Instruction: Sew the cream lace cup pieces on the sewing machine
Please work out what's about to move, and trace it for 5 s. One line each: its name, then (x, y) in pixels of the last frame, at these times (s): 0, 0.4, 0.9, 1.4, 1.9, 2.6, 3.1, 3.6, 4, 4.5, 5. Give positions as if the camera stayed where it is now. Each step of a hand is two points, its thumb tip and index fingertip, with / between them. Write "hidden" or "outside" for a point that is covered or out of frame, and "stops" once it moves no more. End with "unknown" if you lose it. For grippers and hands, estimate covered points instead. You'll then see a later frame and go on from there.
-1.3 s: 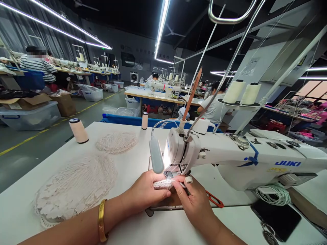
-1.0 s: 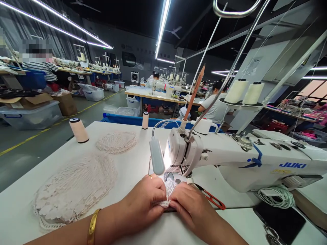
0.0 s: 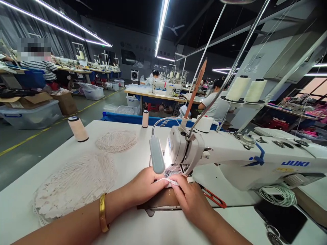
cream lace cup piece: (169, 180) (171, 184) (171, 181) (172, 179) (168, 178) (164, 178) (160, 204) (168, 209) (170, 200) (171, 185) (171, 180)
left hand: (169, 179)/(163, 193) (163, 197)/(160, 209) (161, 191)/(159, 200) (159, 189)/(164, 196) (161, 178)/(156, 189) (159, 182)/(157, 183) (159, 186)/(154, 193) (163, 195)/(157, 204) (163, 190)/(161, 198) (164, 202)/(161, 212) (157, 197)/(157, 201)
right hand: (175, 183)/(169, 184) (178, 199)/(171, 207) (181, 194)/(171, 198) (182, 192)/(171, 195) (181, 188)/(169, 186) (180, 188)/(168, 179) (176, 195)/(167, 199) (180, 195)/(171, 201) (184, 192)/(172, 193) (177, 203)/(169, 211) (180, 195)/(168, 197)

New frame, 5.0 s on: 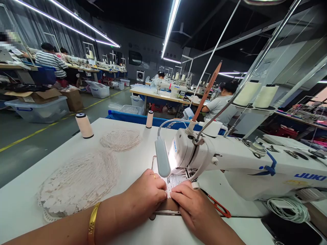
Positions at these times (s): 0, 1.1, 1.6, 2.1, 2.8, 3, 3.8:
cream lace cup piece: (174, 183) (157, 188) (143, 213) (152, 217) (158, 214) (158, 214) (160, 212)
left hand: (159, 199)/(159, 204) (156, 176)/(153, 182) (142, 188)/(143, 191) (162, 193)/(163, 187) (168, 194)/(160, 199) (170, 194)/(168, 197) (164, 188)/(163, 187)
right hand: (182, 199)/(170, 201) (178, 195)/(166, 192) (162, 212)/(154, 217) (172, 199)/(173, 209) (173, 191)/(173, 198) (174, 192)/(173, 200) (174, 187)/(175, 193)

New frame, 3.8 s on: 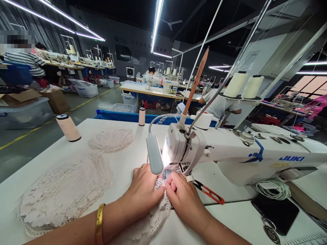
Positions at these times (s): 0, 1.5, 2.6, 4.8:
cream lace cup piece: (157, 210) (161, 199) (161, 179) (155, 186)
left hand: (160, 185)/(159, 185) (159, 184)/(161, 192) unknown
right hand: (170, 183)/(171, 189) (177, 185)/(166, 185) (168, 181)/(167, 187) (164, 199)/(154, 191)

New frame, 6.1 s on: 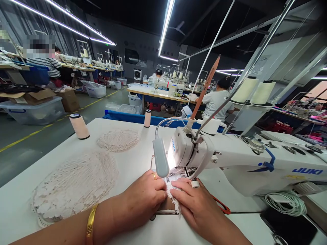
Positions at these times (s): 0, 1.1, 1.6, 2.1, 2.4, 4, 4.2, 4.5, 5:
cream lace cup piece: (173, 190) (171, 184) (152, 155) (127, 136) (120, 139) stops
cream lace cup piece: hidden hidden hidden hidden hidden (81, 202) (128, 227) (150, 226) (170, 224)
left hand: (163, 196)/(163, 203) (170, 164)/(165, 167) (165, 142)/(164, 143) (131, 119)/(129, 119) (116, 126)/(112, 126) (84, 207)/(86, 208) (135, 215)/(138, 213) (157, 200)/(158, 188) (171, 205)/(165, 203)
right hand: (183, 198)/(171, 197) (180, 187)/(169, 185) (180, 191)/(168, 184) (179, 193)/(169, 189) (178, 192)/(168, 189) unknown

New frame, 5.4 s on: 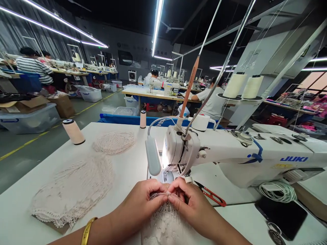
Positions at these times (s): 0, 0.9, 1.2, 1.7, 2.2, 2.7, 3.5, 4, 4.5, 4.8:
cream lace cup piece: (166, 221) (167, 221) (166, 218) (166, 214) (168, 213) (169, 211) (168, 184) (168, 184) (169, 187) (169, 187)
left hand: (170, 197)/(170, 201) (167, 193)/(160, 200) (163, 187)/(163, 191) (162, 187)/(163, 197) (160, 189)/(163, 195) (161, 189)/(164, 193) unknown
right hand: (169, 196)/(169, 197) (170, 192)/(172, 199) (170, 184)/(170, 191) (173, 189)/(169, 195) (176, 184)/(169, 187) (176, 184)/(168, 183) (176, 181)/(172, 185) (174, 179)/(174, 188) (175, 185)/(175, 197) (171, 201)/(182, 214)

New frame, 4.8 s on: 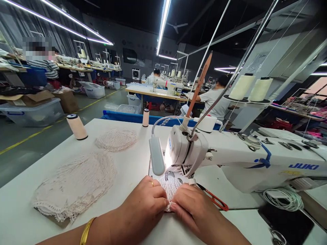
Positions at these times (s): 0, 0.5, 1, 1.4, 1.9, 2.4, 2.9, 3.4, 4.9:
cream lace cup piece: (170, 187) (173, 184) (169, 184) (169, 185) (171, 185) (171, 184) (171, 180) (168, 178) (165, 200)
left hand: (165, 201)/(167, 214) (164, 191)/(164, 199) (170, 188)/(163, 193) (168, 192)/(162, 198) (164, 201)/(162, 211) (159, 196)/(161, 202) (159, 186)/(160, 196) (160, 179)/(160, 188) (158, 188)/(157, 194)
right hand: (172, 202)/(183, 215) (172, 197)/(174, 197) unknown

